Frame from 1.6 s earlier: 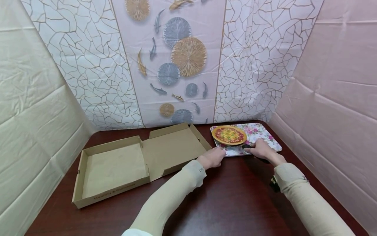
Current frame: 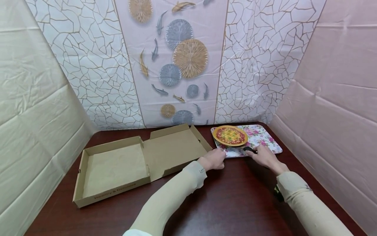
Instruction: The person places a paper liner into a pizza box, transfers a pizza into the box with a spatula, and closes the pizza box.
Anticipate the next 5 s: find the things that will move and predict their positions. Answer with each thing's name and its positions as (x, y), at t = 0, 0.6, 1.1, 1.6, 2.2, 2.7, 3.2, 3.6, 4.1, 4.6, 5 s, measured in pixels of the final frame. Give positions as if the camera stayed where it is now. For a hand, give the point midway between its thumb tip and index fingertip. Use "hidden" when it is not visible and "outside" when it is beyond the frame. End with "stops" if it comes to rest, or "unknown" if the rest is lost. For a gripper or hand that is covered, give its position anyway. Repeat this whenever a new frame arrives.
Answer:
round toy pizza: (230, 136) (229, 133) (227, 132) (226, 131) (225, 131) (223, 130) (221, 130) (219, 129) (216, 128) (214, 128) (211, 127)
black-handled metal spatula: (246, 148) (245, 146) (244, 145) (243, 144) (242, 144) (240, 144) (238, 143) (237, 142) (234, 141) (233, 141) (230, 140)
left hand: (225, 161) (225, 161) (225, 162) (225, 157) (207, 152) (200, 158) (198, 161) (198, 162) (198, 163) (200, 165) (200, 165)
right hand: (254, 154) (253, 152) (252, 152) (250, 151) (249, 151) (248, 150) (246, 149) (244, 149) (242, 147) (240, 148) (238, 147)

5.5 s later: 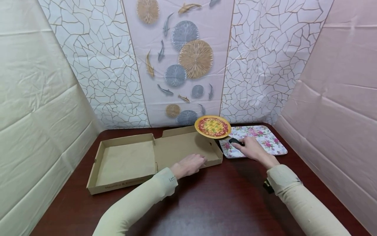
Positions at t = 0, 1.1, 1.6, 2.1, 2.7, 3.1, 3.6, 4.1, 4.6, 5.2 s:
round toy pizza: (213, 127) (208, 127) (207, 127) (207, 127) (205, 127) (204, 127) (204, 127) (203, 127) (201, 129) (197, 129)
black-handled metal spatula: (232, 140) (227, 140) (226, 140) (226, 140) (224, 139) (223, 139) (223, 139) (222, 140) (221, 141) (217, 142)
left hand: (205, 165) (208, 164) (197, 156) (182, 151) (166, 146) (155, 144) (137, 143) (116, 148) (109, 150) (109, 154)
right hand: (240, 146) (235, 146) (235, 146) (235, 145) (233, 145) (232, 145) (231, 146) (230, 146) (228, 147) (225, 147)

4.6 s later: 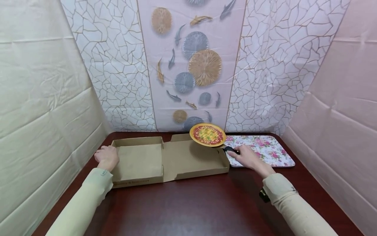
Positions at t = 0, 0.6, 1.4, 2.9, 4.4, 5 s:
round toy pizza: (207, 135) (203, 135) (199, 135) (192, 135) (182, 135) (179, 136)
black-handled metal spatula: (226, 148) (222, 149) (218, 148) (212, 148) (202, 147) (199, 148)
right hand: (234, 154) (230, 154) (225, 154) (219, 153) (210, 153) (207, 153)

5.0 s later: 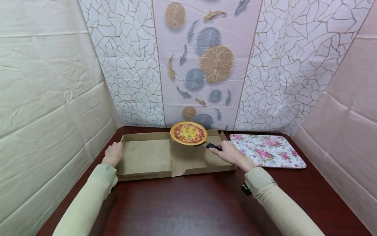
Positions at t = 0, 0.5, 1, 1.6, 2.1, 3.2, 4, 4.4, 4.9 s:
round toy pizza: (188, 133) (185, 133) (183, 133) (178, 134) (176, 134) (170, 135) (165, 136) (162, 136) (157, 138)
black-handled metal spatula: (209, 146) (205, 145) (203, 145) (198, 145) (197, 145) (191, 145) (185, 146) (182, 147) (177, 148)
right hand: (216, 151) (213, 151) (211, 151) (206, 151) (204, 151) (198, 151) (192, 151) (190, 152) (185, 153)

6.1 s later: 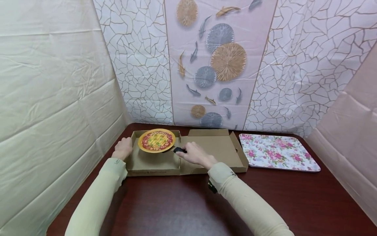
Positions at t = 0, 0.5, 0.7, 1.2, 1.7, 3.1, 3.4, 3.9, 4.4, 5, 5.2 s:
round toy pizza: (157, 140) (154, 143) (152, 144) (151, 146) (151, 147) (150, 148) stops
black-handled metal spatula: (176, 149) (172, 151) (171, 152) (169, 153) (169, 154) (167, 153) (166, 153) (165, 152) (165, 150) stops
right hand: (184, 155) (181, 156) (180, 157) (178, 158) (178, 158) (176, 157) (174, 157) (173, 156) (173, 153) stops

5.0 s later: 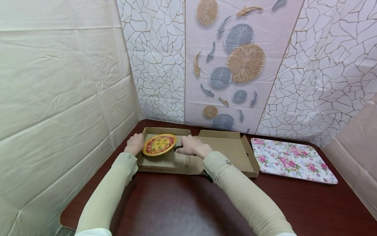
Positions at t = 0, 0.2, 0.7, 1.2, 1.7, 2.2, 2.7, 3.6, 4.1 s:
black-handled metal spatula: (176, 147) (177, 148) (178, 148) (178, 150) (180, 150) (181, 151) (182, 151) stops
right hand: (185, 150) (185, 150) (186, 151) (188, 151) (189, 153) (191, 153) (192, 155) stops

